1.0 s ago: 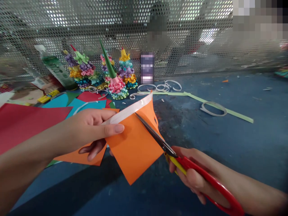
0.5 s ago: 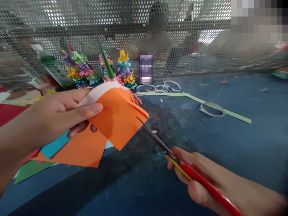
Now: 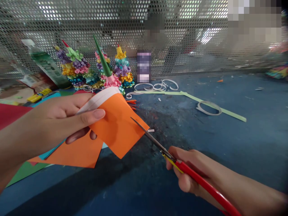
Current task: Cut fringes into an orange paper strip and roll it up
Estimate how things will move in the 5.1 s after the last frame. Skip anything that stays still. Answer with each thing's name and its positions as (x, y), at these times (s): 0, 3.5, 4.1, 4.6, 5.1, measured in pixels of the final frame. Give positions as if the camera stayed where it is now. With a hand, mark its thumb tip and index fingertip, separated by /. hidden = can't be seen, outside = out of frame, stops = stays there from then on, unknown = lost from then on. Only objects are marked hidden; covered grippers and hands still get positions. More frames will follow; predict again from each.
orange paper strip with white taped edge: (118, 121) (139, 132) (140, 133) (117, 116) (112, 113)
left hand: (100, 115)/(98, 117) (134, 127)/(134, 129) (140, 127)/(135, 145) (119, 121)/(114, 129) (116, 115)/(109, 127)
right hand: (172, 172)/(182, 179) (176, 171)/(171, 171) (171, 167)/(166, 168) (187, 194)/(180, 180) (180, 193)/(172, 178)

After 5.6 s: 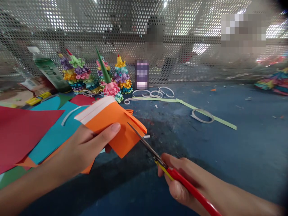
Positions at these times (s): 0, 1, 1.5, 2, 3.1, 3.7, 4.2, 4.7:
orange paper strip with white taped edge: (114, 125) (122, 134) (123, 138) (127, 144) (113, 114) (114, 117) (114, 119) (115, 123)
left hand: (118, 128)/(112, 138) (130, 136)/(119, 154) (129, 139)/(121, 158) (129, 143)/(125, 160) (120, 135)/(120, 154) (121, 136)/(121, 154) (122, 138)/(122, 158) (124, 142)/(121, 163)
right hand: (170, 196)/(165, 186) (163, 172)/(167, 188) (160, 177)/(173, 191) (165, 161)/(170, 193) (174, 192)/(168, 184) (163, 189)/(169, 188) (159, 175)/(171, 187) (168, 195)/(168, 186)

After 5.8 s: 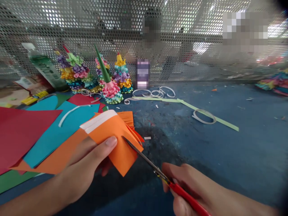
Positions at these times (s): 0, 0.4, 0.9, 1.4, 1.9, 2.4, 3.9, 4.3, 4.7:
orange paper strip with white taped edge: (117, 136) (120, 139) (124, 147) (123, 147) (132, 140) (110, 118) (114, 129) (114, 130) (120, 128)
scissors with red and yellow handles: (166, 181) (166, 180) (165, 183) (165, 183) (165, 171) (170, 175) (167, 179) (166, 175) (165, 174)
left hand: (115, 140)/(112, 159) (120, 143)/(115, 165) (126, 149)/(117, 178) (125, 153)/(114, 182) (136, 164)/(138, 177) (121, 134)/(120, 157) (128, 145)/(127, 168) (124, 146)/(121, 173) (116, 136)/(107, 168)
right hand: (166, 214)/(171, 199) (165, 182)/(176, 209) (164, 215)/(170, 200) (162, 174)/(170, 197) (153, 189)/(164, 187) (167, 208)/(174, 194) (163, 215)/(175, 200) (162, 203)/(168, 191) (162, 191)/(168, 195)

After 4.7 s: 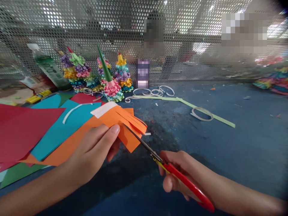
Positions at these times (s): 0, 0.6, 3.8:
orange paper strip with white taped edge: (122, 122) (124, 131) (151, 135)
scissors with red and yellow handles: (164, 164) (162, 166) (185, 162)
left hand: (118, 129)/(111, 158) (123, 135)/(115, 168) unknown
right hand: (160, 178)/(166, 182) (158, 185)/(162, 184) (185, 159)/(181, 179)

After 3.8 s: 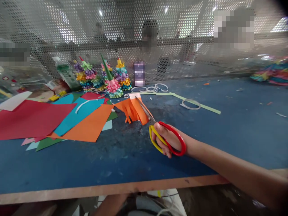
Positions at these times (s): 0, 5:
scissors with red and yellow handles: (158, 126) (169, 119)
right hand: (155, 122)/(156, 140) (164, 116)/(169, 130)

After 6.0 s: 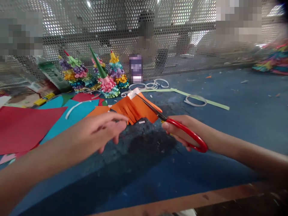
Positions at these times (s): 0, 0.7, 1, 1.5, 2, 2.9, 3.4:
orange paper strip with white taped edge: (136, 107) (116, 97) (116, 99) (118, 101) (119, 102) (122, 102) (122, 103)
scissors with red and yellow handles: (167, 121) (172, 130) (167, 132) (162, 131) (163, 133) (159, 130) (157, 128)
left hand: (119, 132)/(118, 139) (114, 103)/(113, 117) (114, 102)/(113, 119) (117, 105)/(117, 123) (116, 105)/(114, 120) (109, 98)/(104, 107) (109, 98)/(106, 107)
right hand: (161, 126)/(170, 135) (173, 146)/(177, 141) (163, 147)/(172, 144) (158, 145)/(168, 145) (159, 146)/(168, 143) (160, 142)/(167, 146) (153, 138)/(162, 142)

